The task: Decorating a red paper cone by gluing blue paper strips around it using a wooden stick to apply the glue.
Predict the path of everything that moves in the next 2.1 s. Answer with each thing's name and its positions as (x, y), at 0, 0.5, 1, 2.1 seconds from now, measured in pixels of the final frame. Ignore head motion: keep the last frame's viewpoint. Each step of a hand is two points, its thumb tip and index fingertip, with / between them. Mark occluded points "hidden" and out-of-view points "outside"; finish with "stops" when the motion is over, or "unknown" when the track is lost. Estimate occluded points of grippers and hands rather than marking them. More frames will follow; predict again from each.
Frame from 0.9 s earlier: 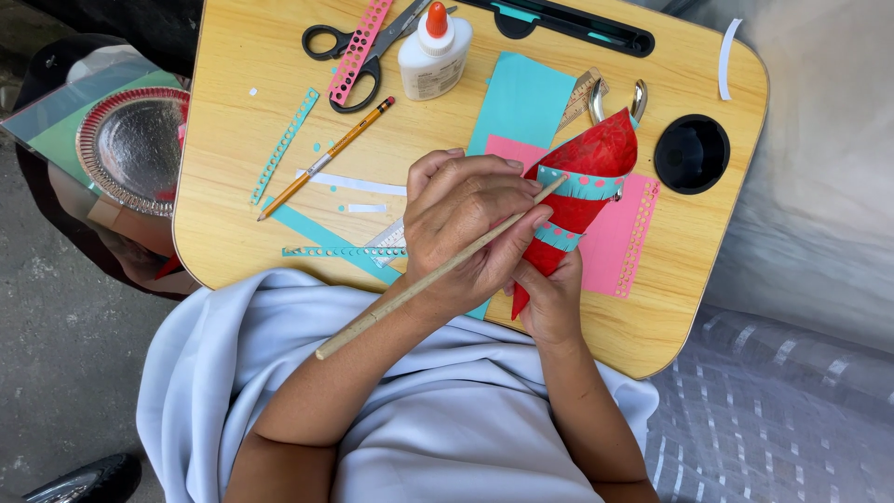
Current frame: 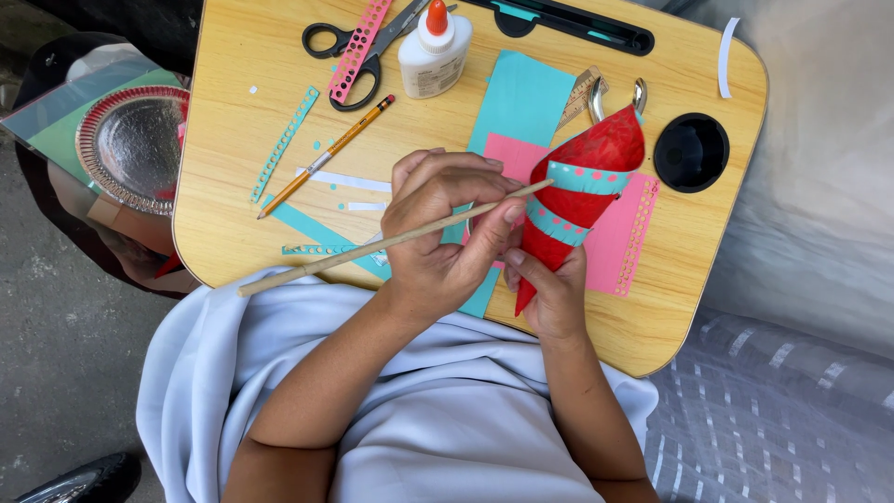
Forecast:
red paper cone with blue strips: (580, 196) (642, 186) (637, 186) (545, 205)
wooden stick: (397, 238) (456, 204) (481, 214) (392, 258)
left hand: (525, 194)/(509, 196) (512, 205)/(505, 203) (520, 204)/(514, 206) (507, 203)/(493, 203)
right hand: (511, 253)/(532, 236) (572, 222)/(594, 214) (567, 220)/(589, 215) (490, 268)/(507, 242)

